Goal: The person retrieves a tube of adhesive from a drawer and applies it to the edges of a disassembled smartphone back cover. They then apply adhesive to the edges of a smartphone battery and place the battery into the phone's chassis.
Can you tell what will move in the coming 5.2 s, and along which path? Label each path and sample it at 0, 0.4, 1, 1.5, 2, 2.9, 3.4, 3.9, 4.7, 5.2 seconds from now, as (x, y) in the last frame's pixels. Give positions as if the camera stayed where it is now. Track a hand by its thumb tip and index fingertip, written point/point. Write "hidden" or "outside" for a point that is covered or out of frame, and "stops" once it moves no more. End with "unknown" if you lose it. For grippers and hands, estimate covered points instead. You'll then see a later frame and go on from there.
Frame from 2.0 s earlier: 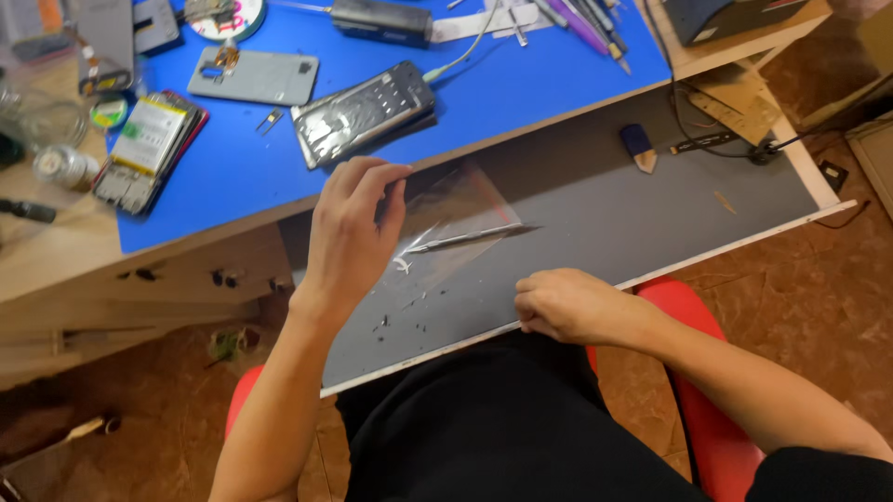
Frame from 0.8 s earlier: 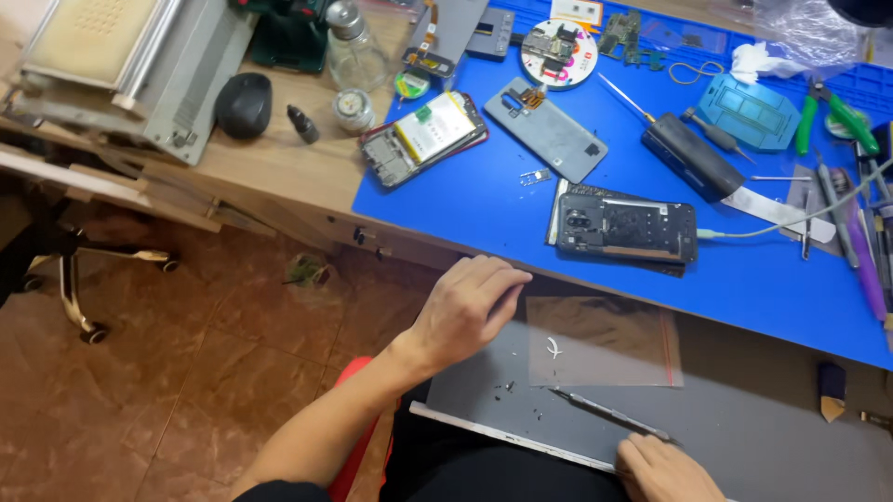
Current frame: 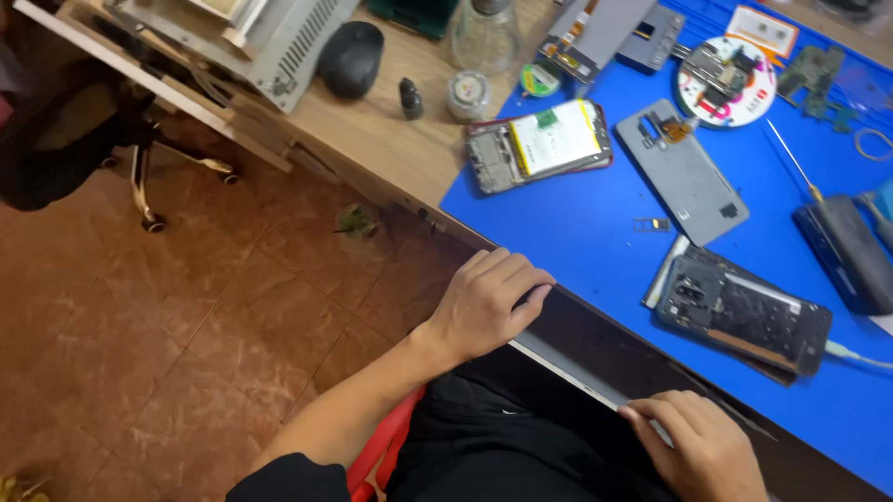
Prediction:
wide shallow grey-lined drawer: (649, 379) (669, 389) (669, 397) (658, 387) stops
small white tool drawer: (426, 220) (426, 220) (426, 220) (410, 212) (404, 207) (364, 240) (355, 258) stops
large silver and yellow adhesive tube: hidden hidden hidden hidden hidden hidden (306, 224) (305, 234) (269, 231) (340, 250)
small white and blue T9000 glue tube: hidden hidden hidden hidden hidden (362, 285) (362, 285) (362, 285) (428, 292) (480, 298)
small adhesive tube cap: hidden hidden hidden hidden hidden hidden (359, 257) (349, 261) (332, 267) hidden
left hand: (545, 284)/(547, 286) (447, 275)/(444, 242) (409, 256)/(402, 248) (417, 197)/(411, 190) (412, 190)/(415, 191) (373, 282)/(361, 262) (261, 203)/(263, 205) (261, 214)/(270, 213) (194, 206)/(213, 205) (258, 234)/(267, 213)
right hand: (624, 413)/(634, 410) (492, 366)/(505, 360) (475, 339)/(489, 335) (451, 306)/(453, 263) (407, 233)/(408, 192) (396, 361)/(399, 342) (422, 302)/(428, 282) (394, 244)/(381, 238) (389, 281)/(385, 279) (534, 313)/(542, 268)

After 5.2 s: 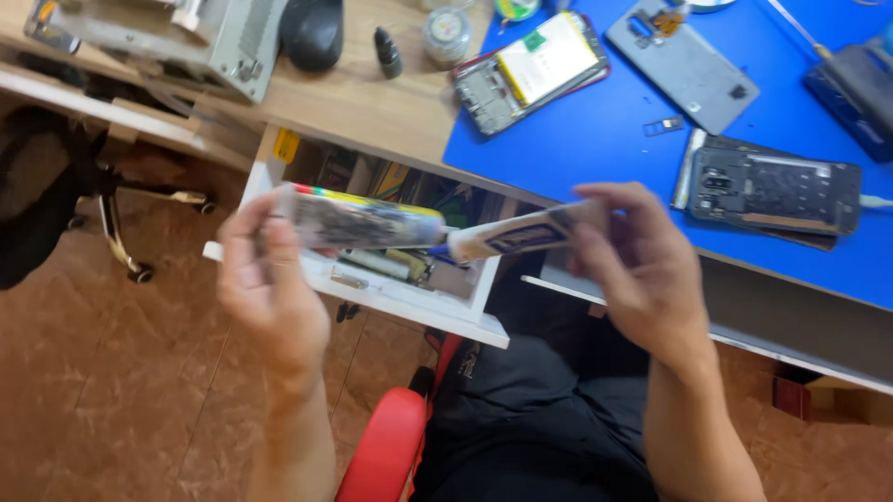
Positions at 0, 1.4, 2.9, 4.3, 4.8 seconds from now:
small white tool drawer: (377, 251) (377, 251) (366, 200) (543, 161) hidden
large silver and yellow adhesive tube: (363, 223) (762, 310) (688, 205) outside outside
small white and blue T9000 glue tube: (523, 233) (708, 301) hidden hidden hidden
small adhesive tube cap: hidden hidden (570, 281) (799, 216) (653, 137)
left hand: (276, 224)/(277, 202) (530, 316)/(521, 294) (446, 280)/(434, 243) (766, 231)/(770, 223) (632, 153)/(637, 122)
right hand: (580, 236)/(580, 187) (744, 334)/(765, 305) (673, 227)/(640, 212) outside/(847, 198) outside

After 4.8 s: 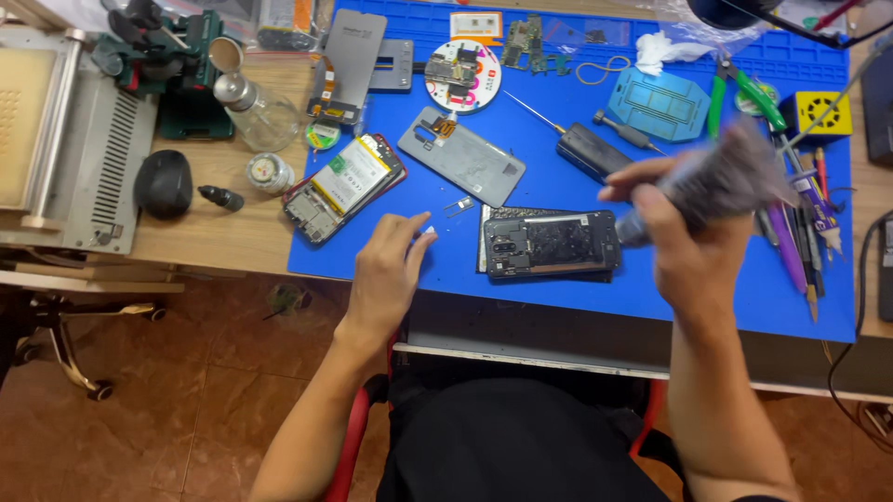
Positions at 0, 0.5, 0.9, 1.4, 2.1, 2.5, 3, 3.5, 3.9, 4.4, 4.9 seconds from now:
large silver and yellow adhesive tube: (705, 188) (461, 165) (482, 146) (481, 169) (665, 202) (618, 187) (601, 197) (593, 199) (595, 198) (598, 193) (605, 189)
small adhesive tube cap: (430, 230) (403, 208) stops
grey smartphone back cover: (462, 155) (430, 140) (448, 153) (420, 165) (419, 154) (464, 191) (483, 229) stops
left hand: (431, 238)/(428, 214) (396, 209)/(392, 189) (384, 186)/(378, 164) (427, 169)/(423, 138) (361, 127)/(443, 102) (427, 139)/(510, 160) (436, 146)/(549, 192) (437, 149)/(550, 192) (437, 150)/(549, 195) stops
right hand: (642, 185)/(648, 179) (484, 204)/(488, 156) (483, 194)/(500, 153) (459, 222)/(479, 178) (713, 193)/(657, 178) (645, 181)/(615, 160) (626, 182)/(613, 163) (616, 183)/(589, 179) (616, 182)/(597, 173) (620, 177)/(597, 176) (627, 169)/(637, 144)

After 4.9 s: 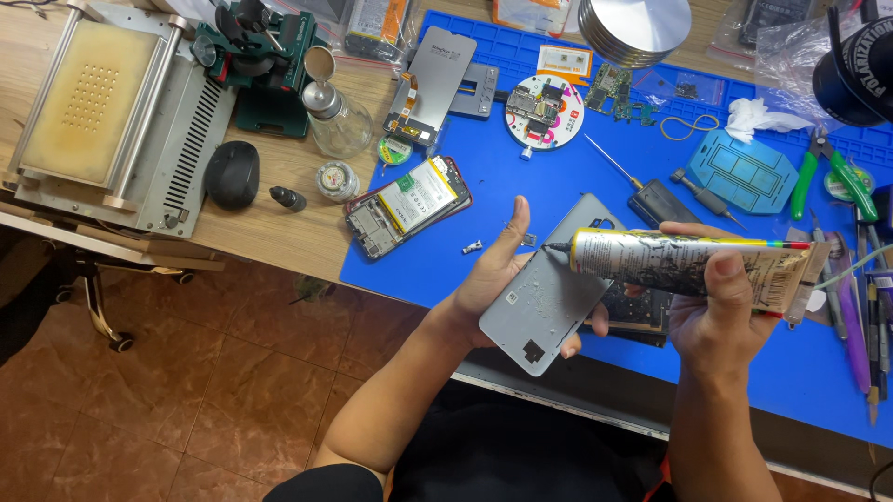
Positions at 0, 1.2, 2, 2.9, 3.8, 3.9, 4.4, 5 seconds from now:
large silver and yellow adhesive tube: (691, 265) (709, 250) (729, 234) (728, 236) (726, 240) (726, 240) (723, 246) (708, 260)
grey smartphone back cover: (553, 284) (553, 291) (554, 295) (541, 280) (531, 272) (530, 268) stops
left hand: (520, 198)/(626, 265) (520, 205)/(616, 288) (521, 210)/(617, 293) (506, 202)/(599, 270) (499, 201)/(586, 260) (499, 202)/(585, 257) (509, 212)/(578, 246) (506, 213)/(572, 245)
right hand: (723, 253)/(733, 225) (742, 240)/(735, 219) (763, 221)/(751, 205) (756, 224)/(773, 203) (750, 227)/(759, 204) (751, 228)/(742, 208) (744, 237)/(715, 226) (729, 250)/(730, 227)

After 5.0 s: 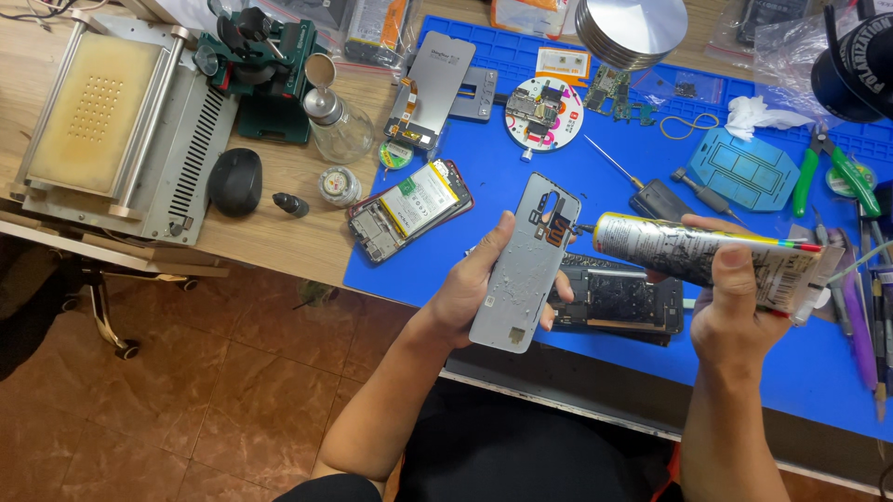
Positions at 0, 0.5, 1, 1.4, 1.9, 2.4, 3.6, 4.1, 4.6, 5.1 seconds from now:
large silver and yellow adhesive tube: (709, 258) (708, 262) (714, 259) (718, 252) (700, 271) (690, 259) (673, 278) (664, 285) (656, 294) (650, 303)
grey smartphone back cover: (526, 264) (526, 263) (528, 264) (527, 265) (515, 253) (518, 259) (513, 252) (508, 246) (502, 242) (496, 236)
left hand: (506, 214)/(573, 245) (506, 216)/(568, 237) (510, 220)/(569, 236) (507, 222)/(566, 242) (486, 205)/(557, 221) (492, 215)/(554, 241) (486, 209)/(553, 227) (480, 203)/(545, 217) (474, 198)/(536, 209) (465, 193)/(522, 193)
right hand: (729, 247)/(730, 225) (726, 253)/(744, 228) (733, 249)/(758, 231) (738, 244)/(781, 226) (726, 262)/(723, 235) (709, 251)/(730, 222) (689, 267)/(667, 255) (680, 274)/(652, 258) (673, 283)/(644, 265) (670, 296)/(637, 275)

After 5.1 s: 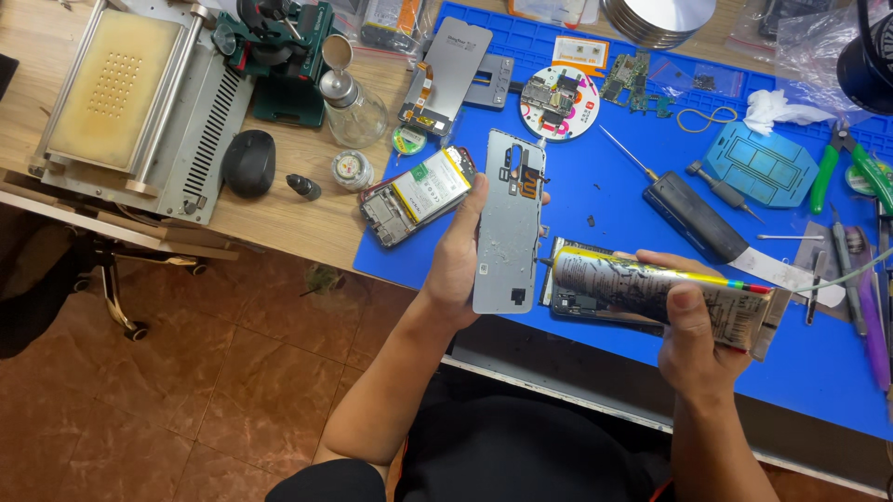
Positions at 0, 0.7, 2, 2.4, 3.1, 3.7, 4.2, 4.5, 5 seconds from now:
large silver and yellow adhesive tube: (663, 293) (658, 307) (683, 300) (675, 298) (664, 314) (651, 333) (642, 345) (655, 340) (647, 310)
grey smartphone back cover: (509, 222) (501, 206) (463, 197) (460, 200) (460, 201) (461, 201) (465, 202) (474, 208) (527, 230)
left hand: (479, 177)/(536, 179) (465, 163)/(524, 161) (414, 195)/(454, 137) (410, 202)/(455, 142) (414, 208)/(447, 141) (417, 211)/(445, 143) (422, 209)/(453, 145) (431, 205)/(468, 145) (480, 195)/(555, 178)
right hand: (684, 285)/(650, 265) (677, 300)/(645, 277) (714, 305)/(673, 269) (697, 300)/(664, 270) (685, 316)/(650, 279) (670, 332)/(630, 297) (662, 344)/(619, 308) (686, 349)/(637, 306) (677, 318)/(641, 278)

